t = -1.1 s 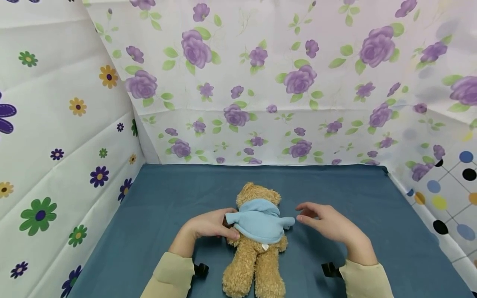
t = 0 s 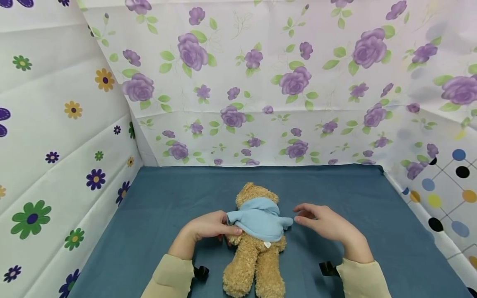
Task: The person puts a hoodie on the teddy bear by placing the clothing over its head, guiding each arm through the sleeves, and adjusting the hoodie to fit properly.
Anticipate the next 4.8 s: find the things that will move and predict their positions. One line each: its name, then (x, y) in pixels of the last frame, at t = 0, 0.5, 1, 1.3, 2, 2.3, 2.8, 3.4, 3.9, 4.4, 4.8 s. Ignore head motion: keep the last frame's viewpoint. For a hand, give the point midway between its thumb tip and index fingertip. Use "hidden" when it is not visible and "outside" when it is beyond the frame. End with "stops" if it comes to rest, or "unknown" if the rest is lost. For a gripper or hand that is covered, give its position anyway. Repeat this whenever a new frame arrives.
tan plush teddy bear: (256, 243) (256, 242) (254, 240) (250, 239) (233, 236) (225, 235) (232, 234) (261, 238) (259, 236) stops
light blue toy hoodie: (259, 220) (260, 219) (259, 218) (256, 217) (248, 217) (244, 214) (246, 211) (266, 215) (264, 213) (261, 212) (259, 213)
left hand: (228, 228) (228, 225) (230, 226) (227, 223) (218, 214) (215, 210) (224, 211) (244, 220) (240, 219) (244, 223) (237, 225)
right hand: (289, 213) (289, 214) (290, 214) (289, 214) (288, 216) (288, 216) (288, 217) (288, 217) (290, 216) (272, 223) (272, 225)

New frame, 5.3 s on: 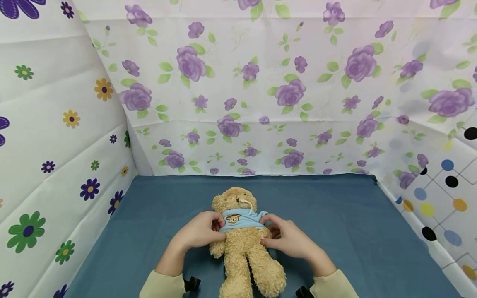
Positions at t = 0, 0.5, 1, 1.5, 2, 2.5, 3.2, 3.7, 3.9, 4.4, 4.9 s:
light blue toy hoodie: (243, 219) (243, 220) (245, 219) (253, 222) (251, 224) (252, 224) (252, 225) (249, 225) (248, 226) (252, 227) (253, 226)
left hand: (223, 230) (223, 229) (232, 216) (248, 216) (246, 221) stops
right hand: (256, 229) (256, 232) (255, 230) (254, 229) (254, 233) (253, 235) (255, 234) (253, 230) (255, 229) (254, 236) (267, 218)

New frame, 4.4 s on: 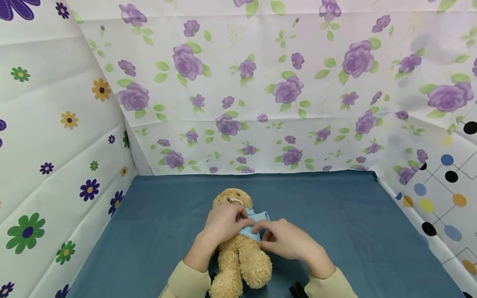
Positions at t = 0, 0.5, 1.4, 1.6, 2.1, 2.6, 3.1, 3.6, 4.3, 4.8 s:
right hand: (253, 234) (266, 216) (260, 222) (262, 219) (264, 216) (258, 221) (264, 214) (262, 212) (265, 216) (267, 214)

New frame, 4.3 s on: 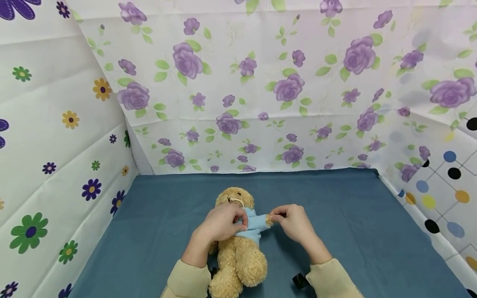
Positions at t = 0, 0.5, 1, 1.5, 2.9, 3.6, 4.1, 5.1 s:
tan plush teddy bear: (236, 241) (236, 241) (237, 241) (235, 241) (245, 238) stops
light blue toy hoodie: (252, 224) (252, 225) (251, 224) (248, 224) (241, 217) (238, 218) (241, 220) (240, 222)
left hand: (243, 226) (243, 226) (244, 225) (241, 217) (223, 219) (225, 226) (226, 225) (223, 233)
right hand: (266, 214) (269, 213) (274, 205) (272, 205) (243, 214) (240, 218) (245, 223) (244, 224)

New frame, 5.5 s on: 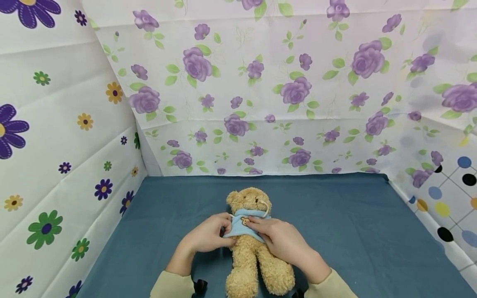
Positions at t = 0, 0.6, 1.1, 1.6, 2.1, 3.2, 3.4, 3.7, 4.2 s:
light blue toy hoodie: (244, 224) (243, 219) (242, 218) stops
left hand: (226, 234) (231, 221) (232, 219) (229, 222) (223, 221) (215, 211) (212, 210) (217, 215) (221, 211)

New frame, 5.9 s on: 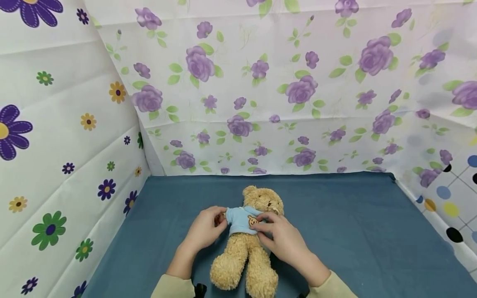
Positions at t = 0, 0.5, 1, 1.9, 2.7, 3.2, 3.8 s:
tan plush teddy bear: (248, 238) (248, 239) (248, 240) (247, 239) (245, 238) (245, 231) (242, 229)
left hand: (225, 214) (220, 218) (216, 212) (232, 240) (229, 236) (234, 234) (231, 230)
right hand: (251, 229) (251, 230) (249, 231) (255, 236) (259, 246) (256, 239) (258, 239)

